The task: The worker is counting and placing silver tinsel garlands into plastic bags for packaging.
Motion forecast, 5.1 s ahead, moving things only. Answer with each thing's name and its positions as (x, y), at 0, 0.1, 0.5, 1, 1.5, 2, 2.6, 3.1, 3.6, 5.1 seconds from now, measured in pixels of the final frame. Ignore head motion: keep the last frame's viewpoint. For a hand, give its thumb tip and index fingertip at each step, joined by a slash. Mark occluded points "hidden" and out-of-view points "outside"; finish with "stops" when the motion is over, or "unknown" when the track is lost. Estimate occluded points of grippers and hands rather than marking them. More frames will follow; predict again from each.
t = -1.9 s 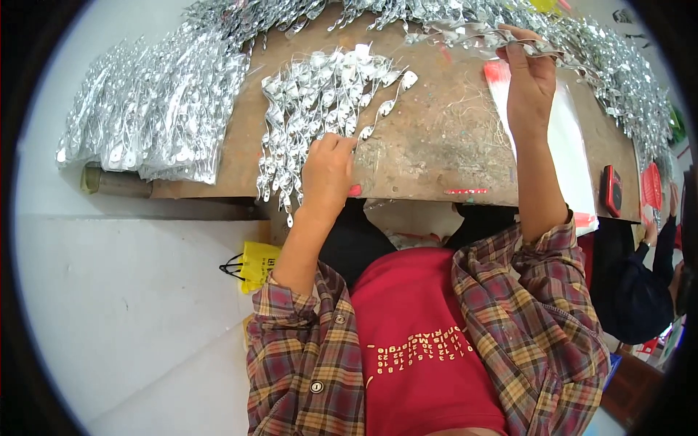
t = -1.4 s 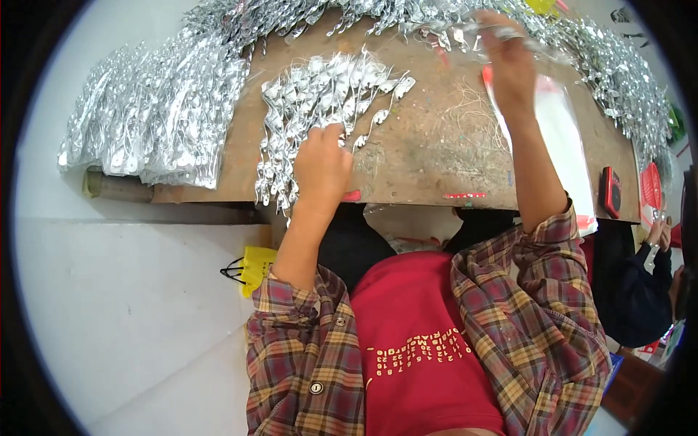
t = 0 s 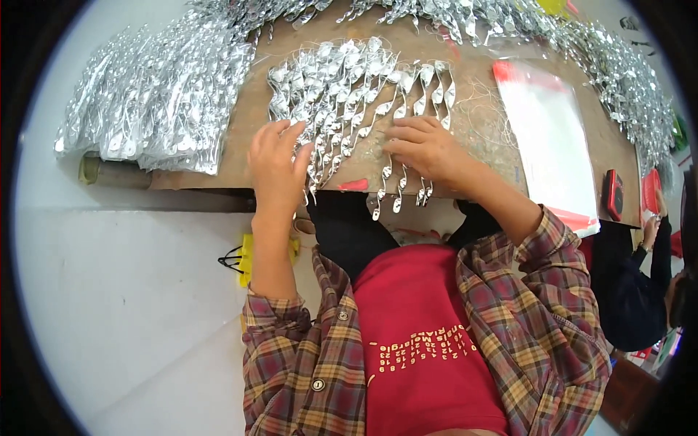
large bunch of silver tinsel strands: (418, 125) (420, 124) (412, 114) (412, 114) (412, 114) (430, 113) (436, 117) (438, 109) (441, 110) (427, 117)
loose bunch of silver tinsel strands: (325, 109) (323, 109) (319, 110) (322, 115) (315, 113) (308, 112) (305, 112) (302, 107) (295, 105) (289, 115)
left hand: (309, 147)/(302, 126) (309, 152)/(294, 126) (314, 159)/(294, 126) (322, 168)/(311, 138) (331, 165)/(321, 156) (312, 156)/(304, 158) (300, 151)/(292, 153) (317, 141)/(307, 138) (309, 137)/(298, 144) (350, 166)/(345, 158)
right hand: (407, 155)/(393, 144) (406, 152)/(396, 141) (370, 142)/(354, 137) (396, 131)/(384, 130) (381, 125)/(362, 120) (393, 126)/(379, 122) (405, 131)/(395, 129) (366, 126)/(352, 125) (376, 124)/(370, 120) (363, 128)/(344, 131)

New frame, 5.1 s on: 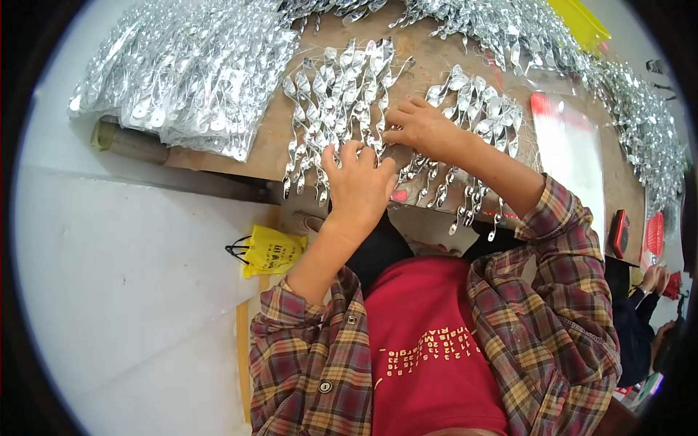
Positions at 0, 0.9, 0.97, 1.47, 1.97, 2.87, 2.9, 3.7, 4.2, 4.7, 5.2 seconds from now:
loose bunch of silver tinsel strands: (338, 114) (326, 116) (326, 116) (336, 120) (322, 122) (324, 121) (322, 121) (324, 120) (328, 125) (323, 121) (329, 123)
left hand: (390, 175)/(387, 167) (363, 193)/(361, 182) (343, 176)/(337, 164) (299, 137)/(300, 127) (373, 170)/(374, 154) (345, 191)/(325, 167) (342, 190)/(323, 165) (334, 178)/(323, 155) (319, 170)/(310, 158) (317, 162)/(308, 165) (290, 151)/(287, 155)
right hand: (405, 139)/(386, 139) (393, 129)/(383, 125) (394, 128)/(382, 124) (389, 119)/(377, 117) (456, 159)/(431, 153) (370, 112)/(361, 105) (370, 112)/(362, 105) (398, 111)/(357, 105) (456, 143)/(435, 144) (366, 109)/(341, 106) (381, 95)/(362, 90)

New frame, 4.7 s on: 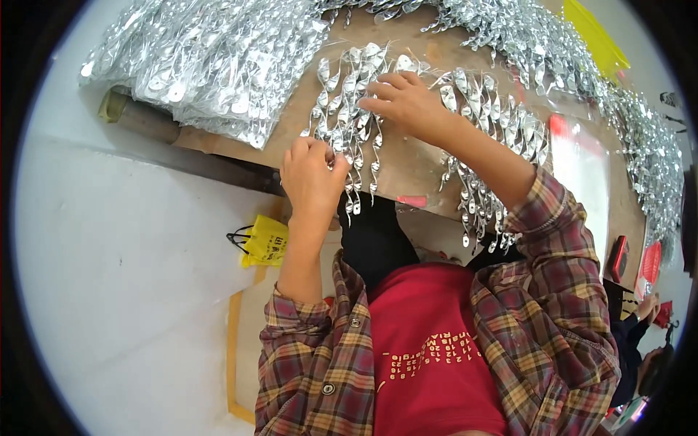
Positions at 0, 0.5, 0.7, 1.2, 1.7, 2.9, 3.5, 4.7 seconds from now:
loose bunch of silver tinsel strands: (348, 118) (353, 121) (358, 120) (363, 118) (361, 118) (359, 124) (324, 111) (326, 111)
left hand: (337, 159)/(328, 160) (311, 144)/(306, 148) (318, 145)/(315, 149) (344, 149)/(337, 150) (329, 149)/(321, 147) (317, 160)/(312, 134) (361, 143)/(359, 137) (453, 152)/(438, 123)
right hand: (391, 111)/(367, 105) (409, 99)/(391, 92) (427, 104)/(411, 94) (446, 109)/(438, 104) (463, 117)/(449, 116) (449, 115)/(441, 110) (474, 141)/(470, 138) (508, 107)/(502, 96)

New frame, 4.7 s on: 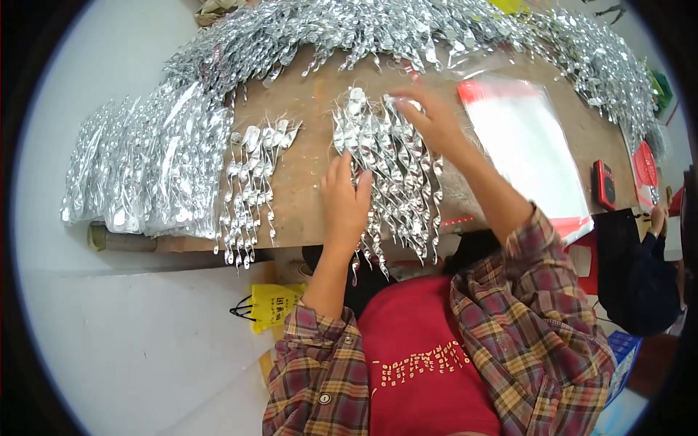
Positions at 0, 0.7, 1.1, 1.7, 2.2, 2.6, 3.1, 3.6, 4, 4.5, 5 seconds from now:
large bunch of silver tinsel strands: (393, 172) (393, 176) (394, 177) (401, 182) (402, 189) (403, 182) (400, 185) (403, 178) (398, 181) (394, 175) (394, 175)
left hand: (365, 176)/(344, 155) (368, 157)/(346, 132) (358, 158)/(338, 134) (376, 153)/(356, 128) (359, 175)/(337, 148) (408, 171)/(377, 138) (396, 167)/(360, 135) (400, 167)/(367, 134) (389, 178)/(363, 143) (365, 168)/(350, 144) (332, 176)/(324, 162)
right hand: (397, 107)/(392, 97) (360, 92)/(358, 91) (418, 85)/(414, 87) (372, 86)/(376, 91) (460, 122)/(457, 106) (409, 160)/(413, 129) (432, 306)/(420, 297) (424, 299)/(418, 283) (491, 212)/(484, 206) (556, 95)/(577, 98) (558, 84)/(565, 96)

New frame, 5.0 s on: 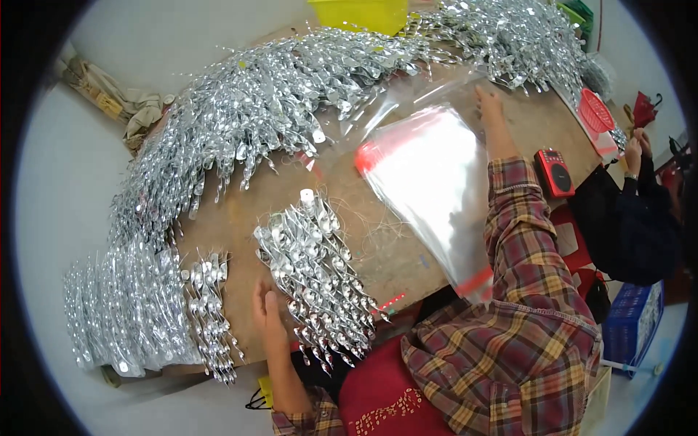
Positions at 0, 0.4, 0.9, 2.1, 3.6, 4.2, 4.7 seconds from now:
clear plastic bag with red strip: (420, 93) (423, 100) (412, 66) (472, 184) (377, 168) (370, 158) (404, 159)
left hand: (269, 294)/(262, 279) (261, 298)/(257, 286) (270, 295)/(251, 272) (376, 237)/(389, 226) (352, 291)/(351, 276) (350, 316)/(342, 308) (398, 339)/(397, 325)
right hand: (473, 85)/(488, 92) (471, 76)/(474, 77) (486, 51)/(481, 55) (493, 156)/(461, 119) (389, 278)/(380, 278) (400, 218)/(399, 219) (419, 268)/(411, 268)

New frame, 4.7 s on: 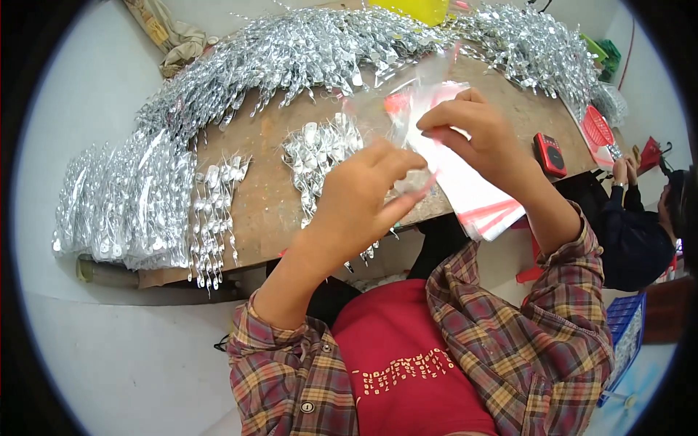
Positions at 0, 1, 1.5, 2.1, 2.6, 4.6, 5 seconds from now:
clear plastic bag with red strip: (420, 114) (491, 119) (457, 102) (385, 88) (213, 347) (384, 297) (367, 298)
left hand: (416, 189)/(417, 170) (428, 128)/(463, 114) (412, 139)/(418, 129) (356, 168)/(369, 157) unknown
right hand: (436, 131)/(431, 128) (503, 135)/(509, 142) (511, 114)/(515, 122) (478, 167)/(469, 126) (287, 314)/(283, 313) (416, 255)/(412, 251) (396, 258)/(395, 254)

